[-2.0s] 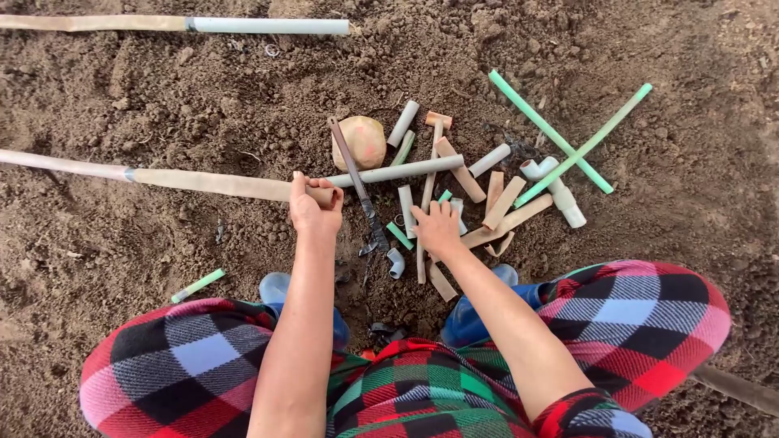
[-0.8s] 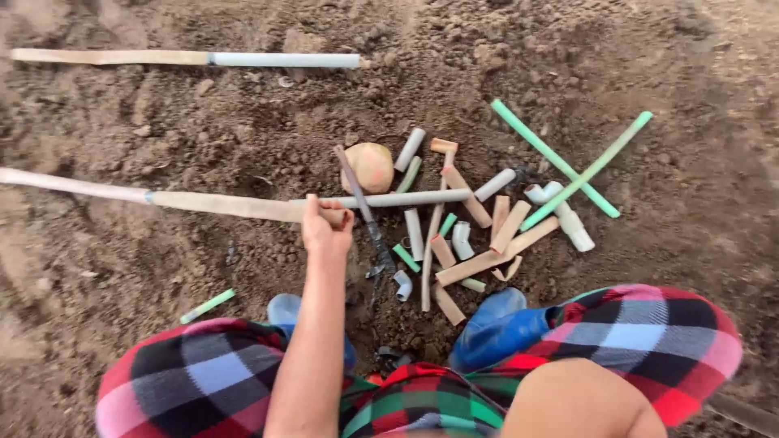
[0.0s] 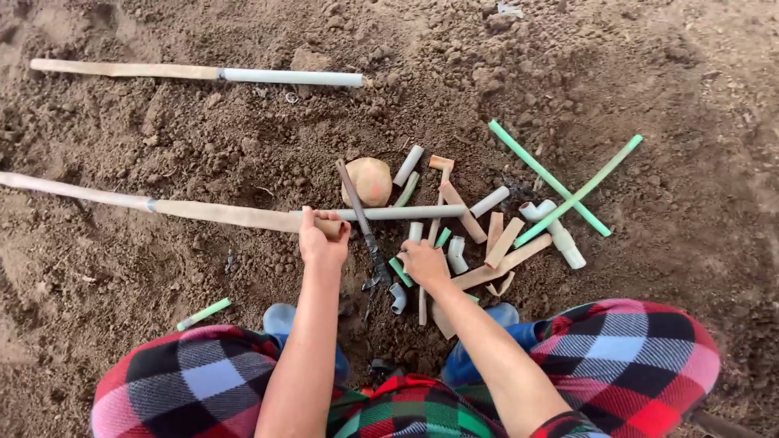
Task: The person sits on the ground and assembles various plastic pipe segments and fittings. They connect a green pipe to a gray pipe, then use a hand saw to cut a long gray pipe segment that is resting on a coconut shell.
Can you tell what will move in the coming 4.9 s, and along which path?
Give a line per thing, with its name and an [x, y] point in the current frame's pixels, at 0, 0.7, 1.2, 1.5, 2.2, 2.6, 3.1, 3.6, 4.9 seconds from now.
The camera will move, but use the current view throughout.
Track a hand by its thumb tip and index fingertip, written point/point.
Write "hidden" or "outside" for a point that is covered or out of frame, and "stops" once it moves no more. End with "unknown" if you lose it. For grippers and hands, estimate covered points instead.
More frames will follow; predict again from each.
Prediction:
long tan and pink jointed hose: [170, 208] [157, 199] [150, 194] [150, 198] [145, 211] [141, 212] [140, 201] [150, 200] [186, 201]
short gray pipe piece: [415, 235] [382, 261] [368, 240] [365, 242] [371, 241] [363, 244] [369, 238] [362, 237] [411, 266]
left hand: [305, 207]/[314, 215] [286, 201]/[307, 207] [278, 208]/[312, 213] [279, 210]/[311, 213] [282, 207]/[307, 209] [285, 208]/[309, 210] [284, 208]/[311, 212] [294, 201]/[316, 205] [315, 202]/[327, 208]
right hand: [402, 257]/[404, 252] [392, 265]/[383, 247] [368, 242]/[370, 230] [363, 248]/[365, 226] [367, 255]/[368, 229] [362, 253]/[358, 229] [361, 254]/[365, 231] [360, 249]/[353, 229] [422, 221]/[416, 208]

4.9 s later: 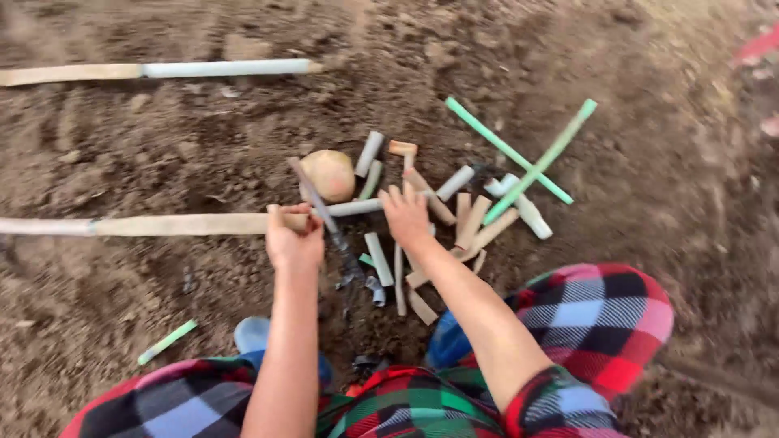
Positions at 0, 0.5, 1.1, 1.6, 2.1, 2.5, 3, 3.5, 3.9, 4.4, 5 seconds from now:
long tan and pink jointed hose: [128, 226] [120, 223] [165, 209] [176, 210] [163, 189] [137, 196] [76, 255] [69, 253] [68, 260] [87, 263] [35, 264]
hand saw blade with taped handle: [329, 219] [329, 219] [343, 233] [406, 203] stops
straight green pipe: [509, 151] [509, 151] [509, 151] [509, 151] [525, 152] [523, 146] [458, 195] [441, 265] [453, 263] [431, 261] [406, 226]
left hand: [274, 206]/[288, 211] [275, 202]/[286, 208] [287, 194]/[296, 201] [284, 199]/[293, 203] [276, 193]/[289, 197] [275, 195]/[285, 198] [246, 224]/[269, 228] [232, 238]/[265, 239] [231, 233]/[266, 236] [268, 218]/[292, 225] [224, 220]/[247, 213]
right hand: [393, 209]/[385, 196] [366, 228]/[371, 224] [367, 252]/[372, 250] [451, 195]/[447, 199] [503, 149]/[513, 132] [510, 140]/[511, 133] [428, 177]/[399, 155] [385, 258]/[376, 239] [386, 258]/[375, 242] [377, 252]/[376, 238] [473, 240]/[458, 227]

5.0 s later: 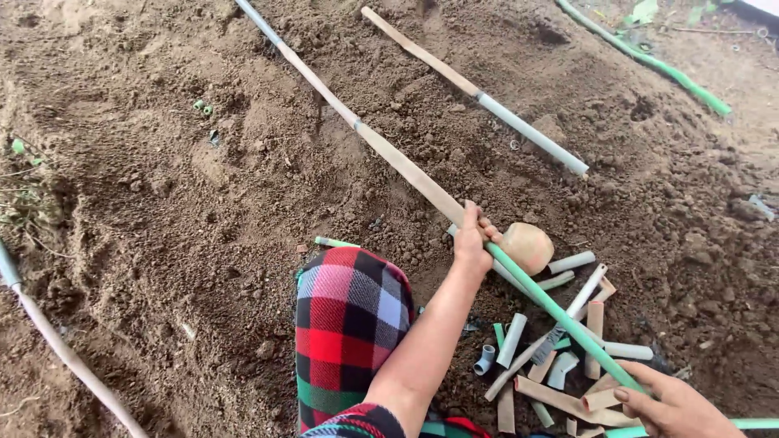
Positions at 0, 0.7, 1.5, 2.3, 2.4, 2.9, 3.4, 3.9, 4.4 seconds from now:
long tan and pink jointed hose: [364, 131] [350, 113] [347, 112] [341, 118] [339, 121] [338, 116] [340, 116] [346, 117] [330, 99]
straight green pipe: [572, 326] [540, 299] [534, 304] [530, 301] [532, 302] [529, 303] [522, 301] [506, 297] [472, 257]
left hand: [465, 203]/[478, 212] [453, 202]/[469, 206] [443, 200]/[457, 202] [420, 194]/[441, 195] [412, 194]/[436, 195] [408, 195]/[434, 203] [408, 193]/[435, 199] [420, 203]/[446, 204] [441, 216]/[453, 221]
right hand: [620, 391]/[607, 370] [574, 352]/[575, 320] [566, 360]/[570, 333] [583, 363]/[569, 338] [591, 367]/[576, 341] [580, 365]/[570, 343] [556, 360]/[560, 330] [531, 347]/[534, 324] [499, 291]/[496, 290]

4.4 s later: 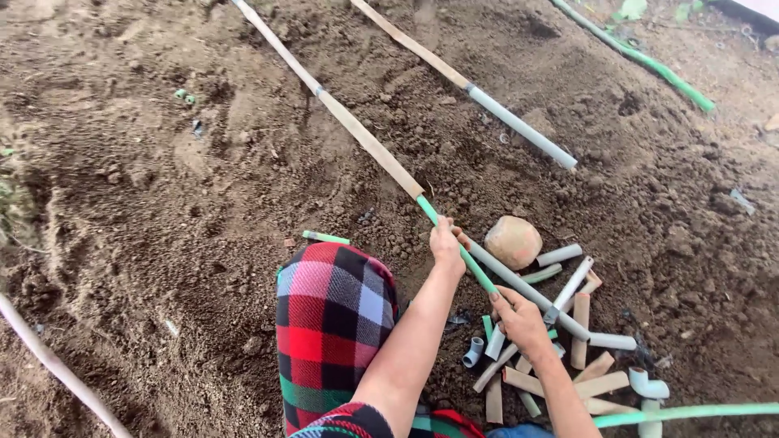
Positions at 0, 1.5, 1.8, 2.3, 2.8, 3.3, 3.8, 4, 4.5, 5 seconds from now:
long tan and pink jointed hose: [325, 97] [345, 113] [342, 115] [337, 115] [342, 118] [349, 123] [351, 107] [359, 108] [380, 98] [405, 124]
straight green pipe: [469, 260] [503, 272] [500, 276] [498, 280] [504, 282] [489, 276] [482, 257] [474, 249] [481, 237] [489, 252]
left hand: [437, 217]/[449, 223] [386, 191]/[415, 185] [386, 196]/[408, 195] [386, 199]/[407, 198] [387, 200]/[407, 201] [419, 222]/[435, 225] [447, 224]/[444, 225] [466, 245]/[458, 247] [462, 260]/[455, 265] [467, 263]/[457, 267]
right hand: [495, 295]/[492, 293] [530, 323]/[524, 316] [530, 331]/[534, 316] [523, 332]/[524, 319] [528, 330]/[528, 316] [527, 323]/[532, 313] [534, 304]/[532, 308] [520, 289]/[518, 291] [516, 275]/[515, 275] [593, 334]/[593, 349]

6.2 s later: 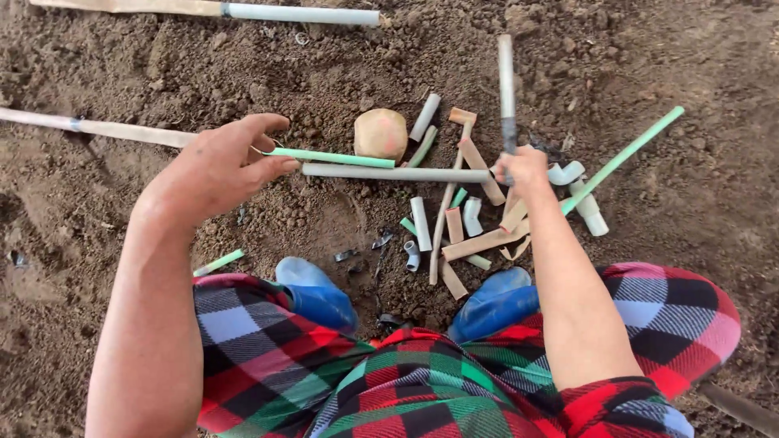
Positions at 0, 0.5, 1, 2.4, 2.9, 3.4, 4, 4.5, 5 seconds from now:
long tan and pink jointed hose: [103, 129] [103, 129] [103, 129] [20, 161] [22, 178] [19, 171] [19, 174] [16, 179] [13, 181]
hand saw blade with taped handle: [508, 118] [532, 130] stops
straight green pipe: [330, 157] [330, 157] [330, 157] [301, 174] [312, 181] [321, 182] [319, 177] [319, 171] [318, 169]
long gray pipe: [396, 173] [390, 174] [366, 143] [396, 153] [396, 153] [423, 153] [581, 190] [538, 233] [543, 229]
left hand: [293, 164]/[281, 124] [294, 171]/[287, 133] [288, 173]/[278, 136] [175, 128]/[153, 124] [172, 178]/[187, 174] [212, 184]/[229, 171] [214, 180]/[221, 166] stops
right hand: [506, 160]/[507, 159] [429, 187]/[427, 172] [433, 184]/[432, 165] [360, 194]/[362, 184] [390, 191]/[384, 198] [452, 203]/[461, 191] [726, 243]/[698, 196] [686, 296]/[658, 254] [690, 292]/[666, 248]

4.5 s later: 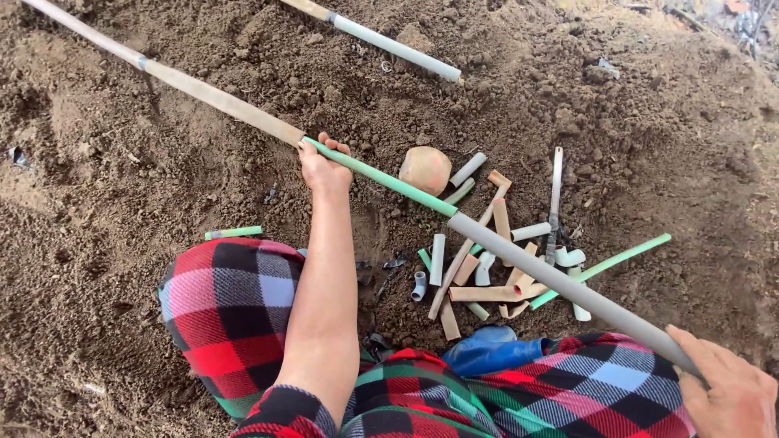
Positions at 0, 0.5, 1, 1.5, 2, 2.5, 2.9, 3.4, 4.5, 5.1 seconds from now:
long tan and pink jointed hose: [155, 69] [147, 70] [147, 73] [144, 74] [122, 79] [128, 81] [130, 77] [127, 77] [85, 40] [132, 56]
straight green pipe: [380, 178] [377, 177] [377, 178] [363, 176] [328, 175] [305, 165] hidden hidden hidden hidden
long gray pipe: [575, 291] [578, 289] [583, 283] [542, 274] [477, 255] [407, 227] [386, 216] [405, 227] [353, 184] [365, 191]
left hand: [298, 145]/[306, 136] [299, 146]/[306, 137] [298, 147]/[305, 137] [301, 150]/[309, 141] [258, 143]/[284, 126] [268, 140]/[283, 133] [265, 141]/[280, 132] [270, 142]/[286, 132] [325, 154]/[331, 160] [328, 162]/[335, 164]
right hand: [694, 376]/[678, 333] [696, 374]/[685, 331] [708, 372]/[695, 329] [646, 357]/[645, 313] [558, 328]/[565, 293] [488, 294]/[487, 263] [463, 278]/[467, 249] [477, 291]/[477, 263] [401, 230]/[411, 207] [658, 291]/[666, 280]

